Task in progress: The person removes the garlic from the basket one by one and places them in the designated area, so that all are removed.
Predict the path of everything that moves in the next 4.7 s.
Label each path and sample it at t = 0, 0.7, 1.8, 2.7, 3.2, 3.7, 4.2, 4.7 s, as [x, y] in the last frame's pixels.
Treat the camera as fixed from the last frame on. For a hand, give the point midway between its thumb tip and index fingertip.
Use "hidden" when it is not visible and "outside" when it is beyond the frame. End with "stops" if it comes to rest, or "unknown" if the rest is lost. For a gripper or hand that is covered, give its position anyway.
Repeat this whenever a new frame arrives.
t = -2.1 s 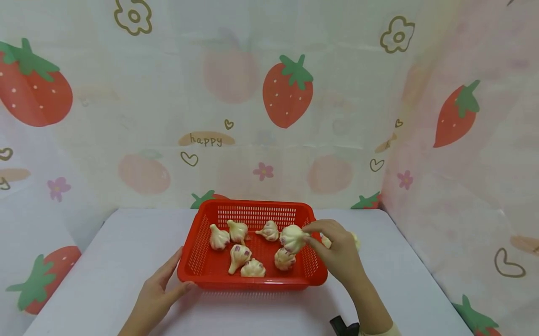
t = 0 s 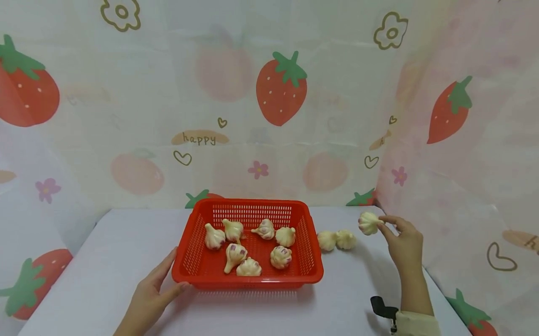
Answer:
white garlic bulb: [369, 223] [369, 235] [368, 241] stops
right hand: [369, 217] [369, 225] [361, 229] [362, 229] [361, 226] [363, 216] [343, 209] [289, 215]

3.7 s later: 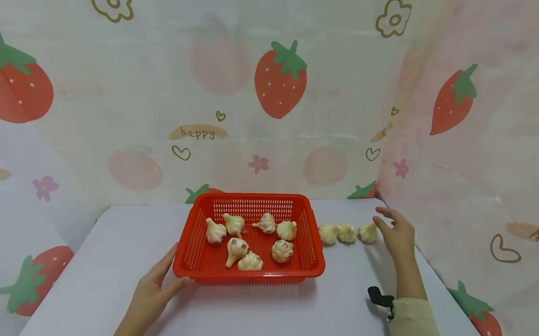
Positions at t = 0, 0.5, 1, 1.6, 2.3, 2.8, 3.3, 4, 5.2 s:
right hand: [365, 209] [344, 203] [290, 210] [236, 234] [219, 248] [226, 251] [231, 244] [232, 246] [228, 227]

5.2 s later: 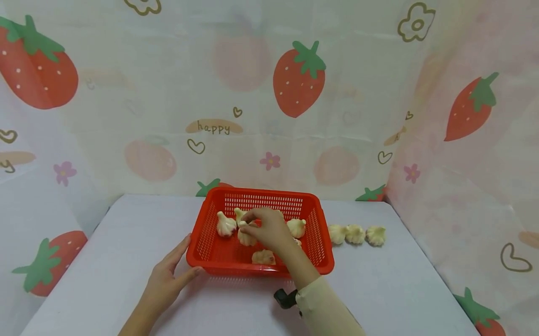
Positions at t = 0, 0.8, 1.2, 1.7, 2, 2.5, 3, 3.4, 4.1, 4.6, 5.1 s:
purple-marked garlic bulb: [247, 235] [261, 235] [277, 236] [296, 237] [306, 238] [324, 228] [350, 216] [370, 210] [392, 210] [401, 217] [401, 229]
right hand: [240, 222] [258, 226] [274, 228] [293, 229] [301, 228] [318, 218] [346, 210] [368, 206] [391, 206] [399, 213] [398, 222]

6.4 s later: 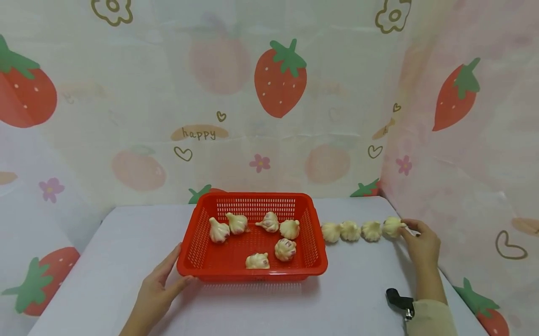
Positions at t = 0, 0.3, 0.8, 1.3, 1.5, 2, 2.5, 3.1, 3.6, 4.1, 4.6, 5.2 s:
right hand: [390, 219] [386, 220] [382, 218] [380, 217] [381, 214] [389, 200] [358, 194] [312, 183] [264, 178] [230, 183] [212, 196] [208, 206]

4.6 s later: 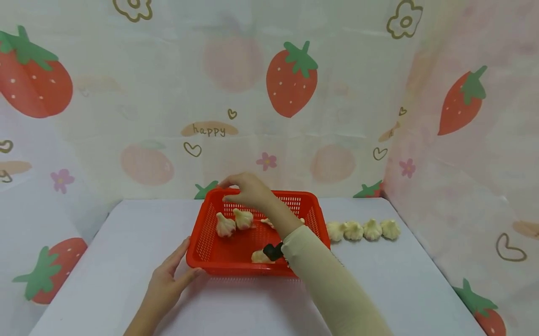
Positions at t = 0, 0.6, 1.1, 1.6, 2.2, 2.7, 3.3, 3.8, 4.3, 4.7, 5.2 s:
white garlic bulb: [225, 226] [225, 226] [225, 226] [225, 226] [226, 227] [224, 224] [223, 212] [230, 213] [247, 209] [264, 205] [286, 203]
right hand: [221, 192] [216, 202] [216, 209] [215, 211] [218, 213] [216, 212] [217, 203] [224, 202] [242, 198] [258, 194] [283, 195]

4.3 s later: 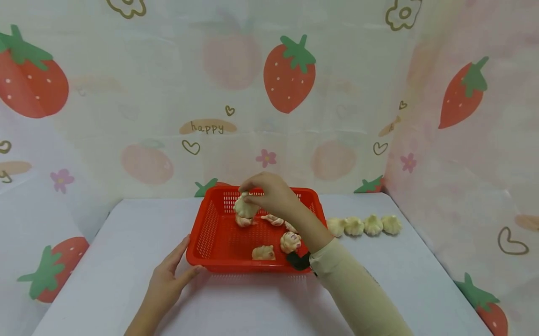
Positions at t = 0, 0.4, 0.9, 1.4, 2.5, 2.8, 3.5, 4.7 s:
white garlic bulb: [246, 206] [262, 202] [285, 200] [309, 200] [372, 204] [387, 204] [409, 210] [412, 222]
right hand: [241, 195] [257, 192] [281, 192] [306, 192] [368, 198] [383, 197] [403, 200] [405, 210]

